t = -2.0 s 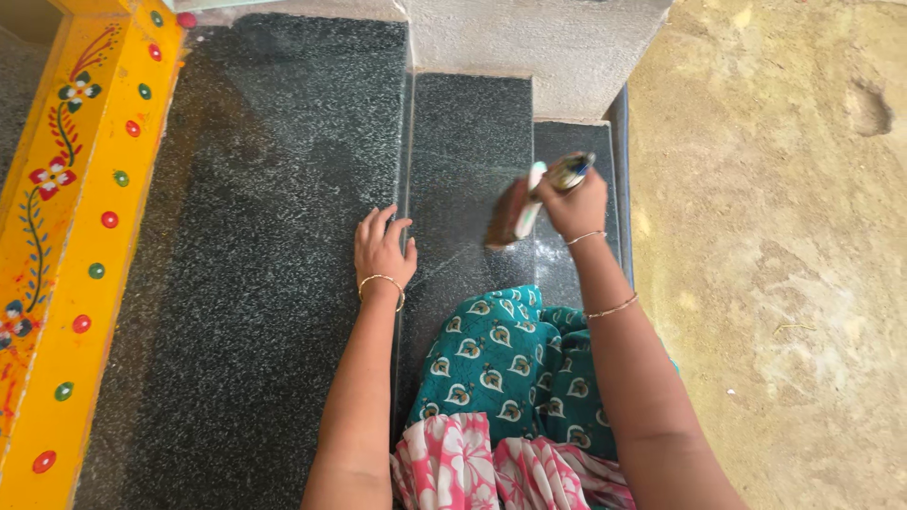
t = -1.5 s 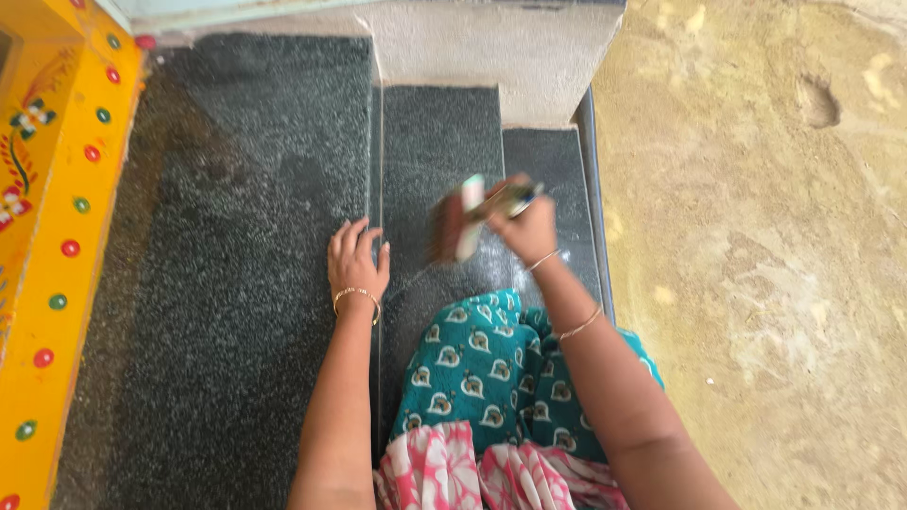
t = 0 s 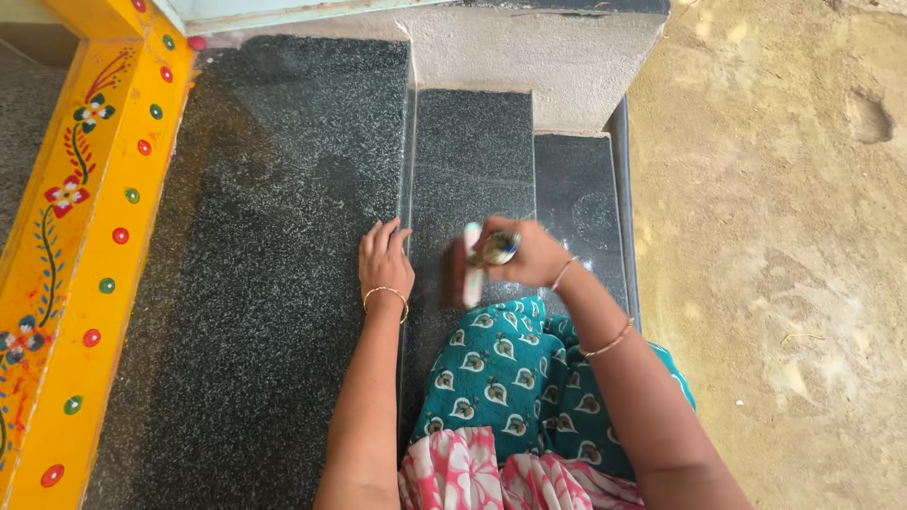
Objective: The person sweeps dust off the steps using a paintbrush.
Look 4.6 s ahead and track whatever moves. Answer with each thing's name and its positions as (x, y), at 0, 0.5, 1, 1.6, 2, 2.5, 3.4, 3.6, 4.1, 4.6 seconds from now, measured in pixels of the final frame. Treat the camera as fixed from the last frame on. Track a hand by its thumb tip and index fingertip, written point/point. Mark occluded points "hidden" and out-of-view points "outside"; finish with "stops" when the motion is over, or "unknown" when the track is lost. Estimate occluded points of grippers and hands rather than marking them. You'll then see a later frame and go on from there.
wide paintbrush with red band: (475, 262) (535, 244) (447, 280) (474, 233) (468, 263) (467, 222) (469, 238) (468, 234) (517, 158) (472, 279)
left hand: (399, 249)/(407, 231) (401, 248)/(406, 229) (402, 245)/(400, 224) (405, 246)/(395, 217) (404, 242)/(392, 212) (402, 242)/(390, 213) (404, 236)/(389, 205) (403, 236)/(389, 206) (403, 231)/(390, 202) (405, 230)/(396, 202)
right hand: (485, 272)/(478, 248) (542, 227)/(551, 205) (482, 235)/(479, 220) (533, 202)/(536, 177) (523, 275)/(504, 254) (513, 246)/(501, 225) (516, 258)/(514, 232) (516, 258)/(516, 234) (550, 219)/(556, 189) (517, 306)/(508, 277)

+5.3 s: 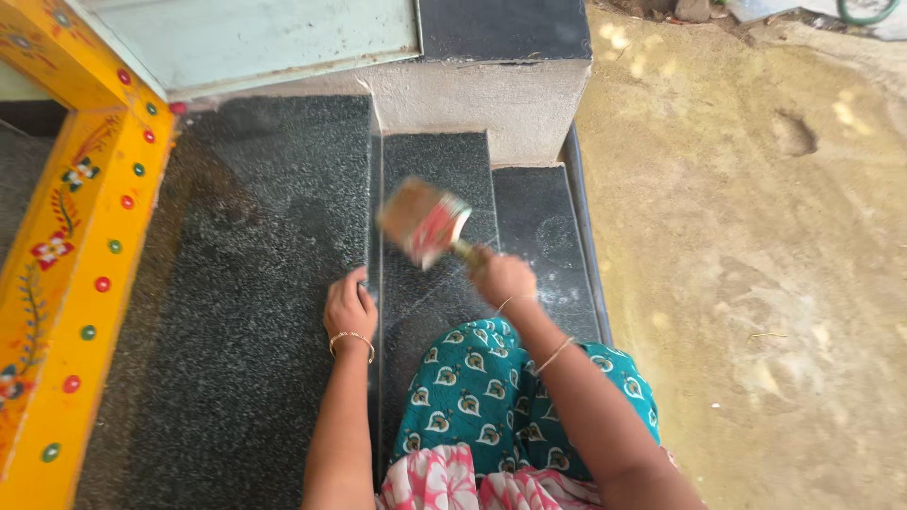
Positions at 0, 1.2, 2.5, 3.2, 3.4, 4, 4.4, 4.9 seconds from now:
wide paintbrush with red band: (438, 231) (439, 298) (422, 230) (415, 170) (415, 169) (516, 170) (432, 177) (507, 176)
left hand: (361, 287)/(362, 268) (373, 267)/(354, 240) (375, 260)/(352, 229) (381, 253)/(352, 223) stops
right hand: (472, 265)/(473, 246) (490, 306)/(474, 286) (445, 278)/(446, 252) (412, 221)/(420, 209) (421, 212)/(429, 196) (498, 209)/(505, 203) (437, 217)/(446, 204) (500, 223)/(504, 214)

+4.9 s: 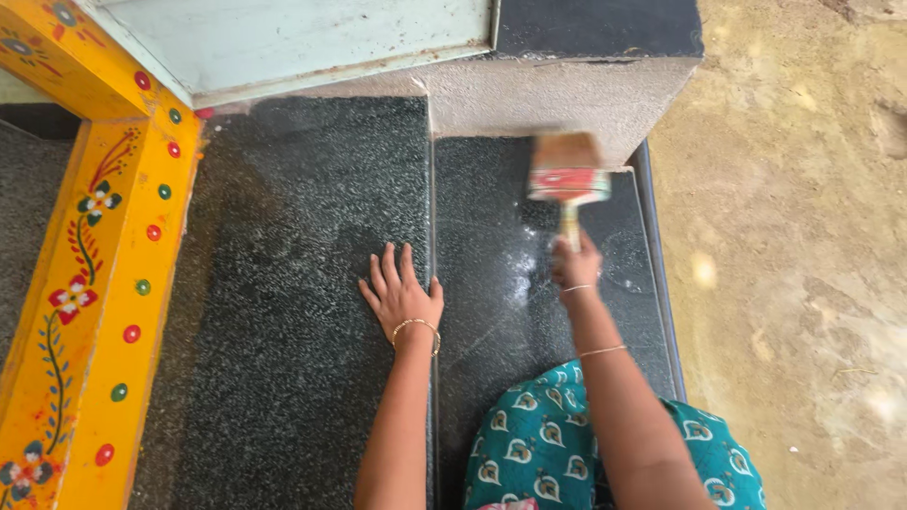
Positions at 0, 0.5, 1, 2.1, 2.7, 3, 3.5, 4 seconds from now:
wide paintbrush with red band: (570, 184) (610, 191) (486, 252) (649, 267) (610, 285) (588, 272) (658, 252) (602, 265)
left hand: (434, 280)/(403, 246) (432, 281)/(402, 248) (416, 301)/(409, 279) (437, 327)/(435, 306) (438, 325)/(436, 304) (512, 293)/(504, 274) (557, 298)/(551, 284) (571, 305)/(568, 291)
right hand: (560, 238)/(564, 227) (599, 243)/(619, 224) (529, 298)/(527, 269) (664, 289)/(671, 276) (621, 303)/(632, 304) (597, 286)/(608, 283) (657, 280)/(658, 269) (625, 292)/(625, 275)

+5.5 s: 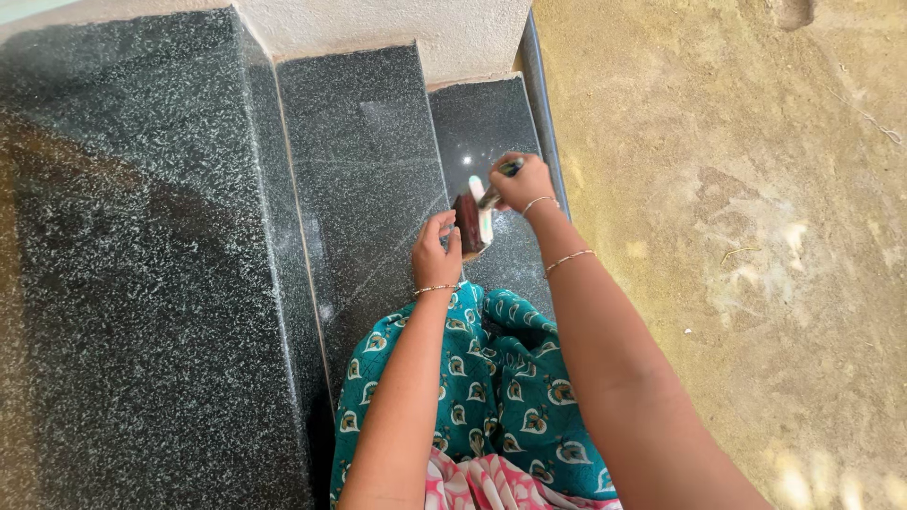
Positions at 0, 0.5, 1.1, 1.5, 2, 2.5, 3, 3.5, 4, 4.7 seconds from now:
wide paintbrush with red band: (479, 210) (566, 171) (480, 158) (552, 122) (480, 117) (461, 141) (483, 109) (546, 104) (558, 111) (579, 122)
left hand: (456, 231)/(452, 214) (458, 228)/(453, 212) (460, 229)/(457, 214) (461, 231)/(459, 214) (463, 228)/(460, 212) (459, 225)/(453, 205) (451, 217)/(446, 197) (455, 210)/(448, 193) stops
right hand: (495, 174)/(492, 173) (561, 168)/(564, 161) (500, 151)/(506, 141) (551, 140)/(557, 128) (531, 117)/(533, 120) (491, 180)/(488, 161) (533, 160)/(517, 137) (565, 154)/(576, 130) (560, 150)/(575, 140) (574, 157)/(591, 145)

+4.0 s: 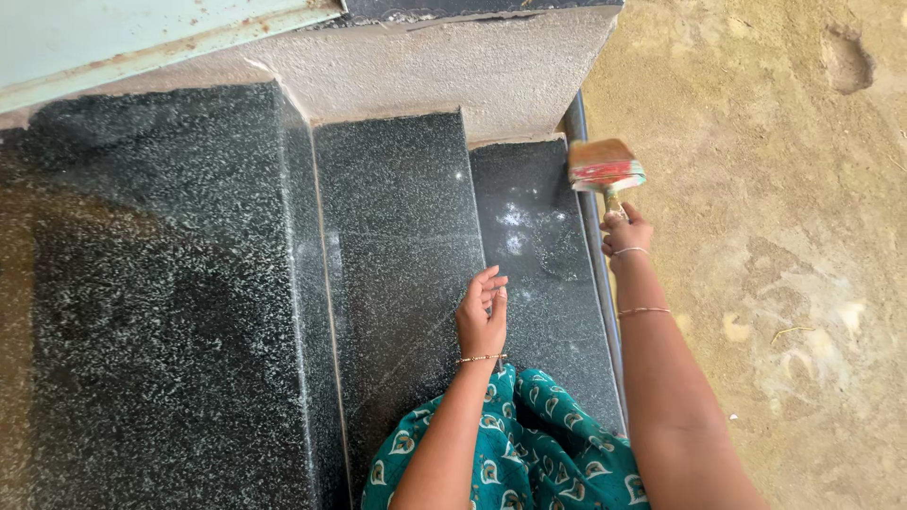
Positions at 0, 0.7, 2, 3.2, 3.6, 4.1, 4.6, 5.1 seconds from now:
wide paintbrush with red band: (607, 174) (629, 187) (532, 219) (628, 295) (585, 320) (578, 337) (485, 242) (298, 361)
left hand: (502, 289)/(496, 268) (504, 288)/(497, 267) (509, 295)/(504, 274) (477, 382)/(475, 364) (481, 390)/(480, 370) (468, 381)/(466, 362) (472, 375)/(461, 350) (393, 358)/(395, 325)
right hand: (608, 216)/(623, 204) (622, 224)/(640, 211) (584, 248)/(586, 230) (648, 337)/(664, 320) (625, 345)/(625, 334) (633, 353)/(633, 350) (577, 311)/(572, 277) (421, 364)/(412, 340)

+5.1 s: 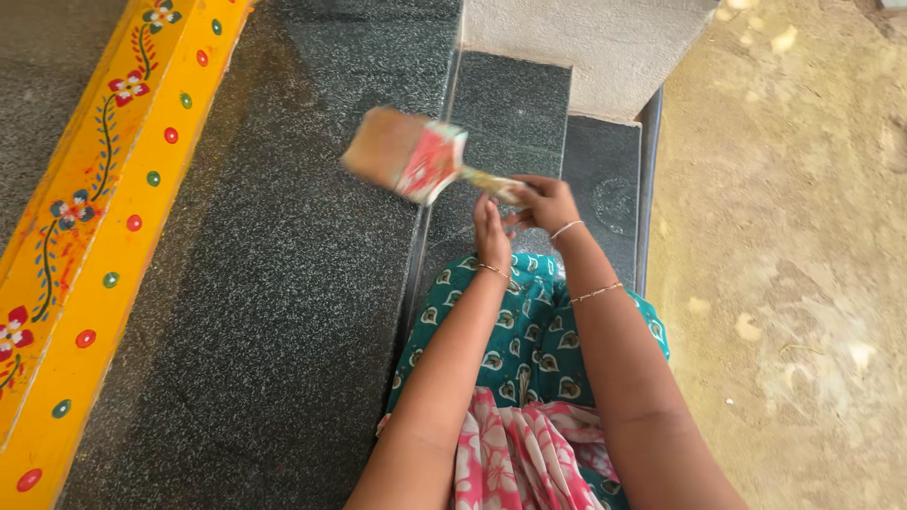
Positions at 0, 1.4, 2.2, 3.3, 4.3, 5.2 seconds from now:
wide paintbrush with red band: (432, 163) (538, 108) (383, 213) (457, 82) (323, 112) (406, 53)
left hand: (484, 202)/(485, 192) (508, 200)/(517, 192) (463, 212)/(451, 208) (391, 222)/(317, 213) (392, 187)/(342, 164) (390, 162)/(348, 140)
right hand: (516, 188)/(509, 179) (572, 166)/(570, 157) (473, 210)/(467, 202) (476, 143)/(494, 133) (367, 159)/(378, 143) (414, 112)/(430, 110)

